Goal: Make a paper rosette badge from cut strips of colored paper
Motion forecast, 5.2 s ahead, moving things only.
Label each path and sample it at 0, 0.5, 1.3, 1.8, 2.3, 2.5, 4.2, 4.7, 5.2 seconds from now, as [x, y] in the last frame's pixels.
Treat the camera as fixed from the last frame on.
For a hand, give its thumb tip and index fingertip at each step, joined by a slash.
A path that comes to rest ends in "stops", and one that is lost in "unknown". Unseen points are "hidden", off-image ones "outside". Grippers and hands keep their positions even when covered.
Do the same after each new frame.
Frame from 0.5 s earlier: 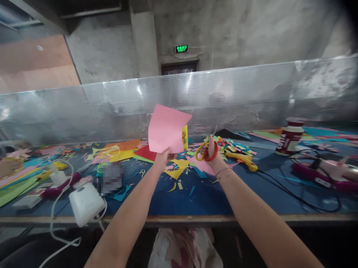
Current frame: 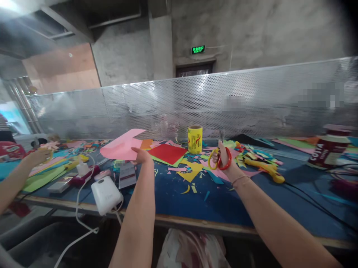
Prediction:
red and yellow scissors: [220, 154] [220, 154] [226, 147] [243, 145] [244, 144] [242, 145] [231, 144] [220, 148] [213, 153]
large pink paper sheet: [164, 135] [147, 138] [188, 145] [184, 161] [188, 162] stops
wide pink paper strip: [224, 174] [224, 174] [224, 174] [224, 174] [235, 173] [205, 158] [185, 161] [182, 161] [180, 161]
long pink paper strip: hidden hidden [221, 161] [221, 161] [221, 161] [221, 161] [213, 163] [231, 155] [231, 155]
right hand: [222, 140]/[219, 154] [219, 141]/[218, 154] [215, 146]/[225, 144] [231, 141]/[242, 142] [234, 138]/[238, 141] [230, 139]/[237, 142] [233, 135]/[226, 140] [218, 140]/[216, 146] [201, 152]/[209, 150]

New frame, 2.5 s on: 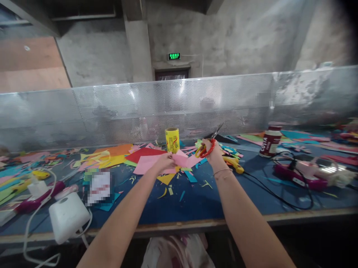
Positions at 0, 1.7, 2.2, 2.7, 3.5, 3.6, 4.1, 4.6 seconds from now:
red and yellow scissors: [210, 144] [199, 144] [191, 148] [186, 153] [183, 151] [187, 152] [182, 156] [181, 157]
wide pink paper strip: [180, 159] [161, 164] [159, 164] [158, 164] [156, 150] [153, 150] [162, 153] [163, 153]
long pink paper strip: [194, 160] [186, 163] [200, 154] stops
left hand: [176, 163]/[176, 160] [187, 175]/[194, 174] unknown
right hand: [200, 139]/[206, 142] [200, 136]/[196, 140] [189, 141]/[189, 146] [176, 153]/[183, 151] [180, 154]/[183, 151] [181, 155]/[184, 150] [177, 161]/[179, 156] [176, 162]/[178, 157]

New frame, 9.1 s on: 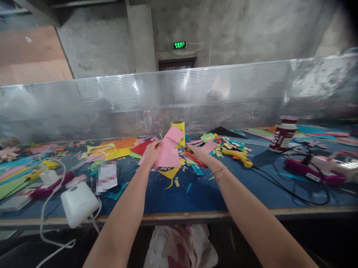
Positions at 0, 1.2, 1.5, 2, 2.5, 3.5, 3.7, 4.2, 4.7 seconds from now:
red and yellow scissors: [187, 151] [187, 151] [187, 150] [187, 151] [187, 150] [188, 151] [188, 151] [190, 146] [193, 144]
wide pink paper strip: [170, 144] [170, 145] [170, 145] [171, 146] [171, 147] [172, 150] [172, 151] [170, 152] [173, 151]
left hand: [161, 143]/[163, 143] [163, 143]/[165, 143] [163, 143]/[165, 143] [165, 144]/[166, 143] [165, 145]/[167, 144] [169, 146]/[170, 147] [168, 147]/[170, 147] [164, 147]/[168, 142] [172, 147]/[172, 144]
right hand: [182, 154]/[184, 153] [183, 153]/[185, 153] [183, 154]/[185, 153] [182, 154]/[184, 153] [183, 154]/[185, 153] [182, 154]/[183, 152] [182, 154]/[185, 153] [181, 145]/[186, 144] [185, 143]/[190, 140]

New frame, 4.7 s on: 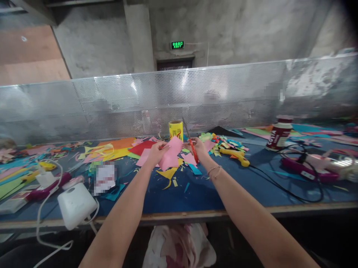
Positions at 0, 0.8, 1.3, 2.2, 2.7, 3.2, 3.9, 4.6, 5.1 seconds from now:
red and yellow scissors: [191, 144] [198, 142] [193, 142] [178, 151] [175, 152] [175, 153] [175, 152] [175, 152] [178, 152]
wide pink paper strip: [171, 151] [174, 136] [161, 134] [158, 131] [165, 133] [165, 133] [166, 133] [165, 133] [169, 135]
left hand: [170, 147]/[170, 144] [167, 141]/[168, 145] [158, 139]/[159, 140] [156, 137]/[156, 138] [162, 139]/[162, 139] [163, 139]/[163, 139] [163, 139]/[163, 139] [164, 139]/[164, 139] [167, 141]/[166, 141]
right hand: [183, 143]/[188, 140] [188, 138]/[195, 138] [186, 139]/[191, 141] [171, 152]/[176, 152] [168, 153]/[172, 151] [167, 152]/[172, 151] [167, 152]/[172, 152] [167, 152]/[172, 154] [169, 150]/[174, 151]

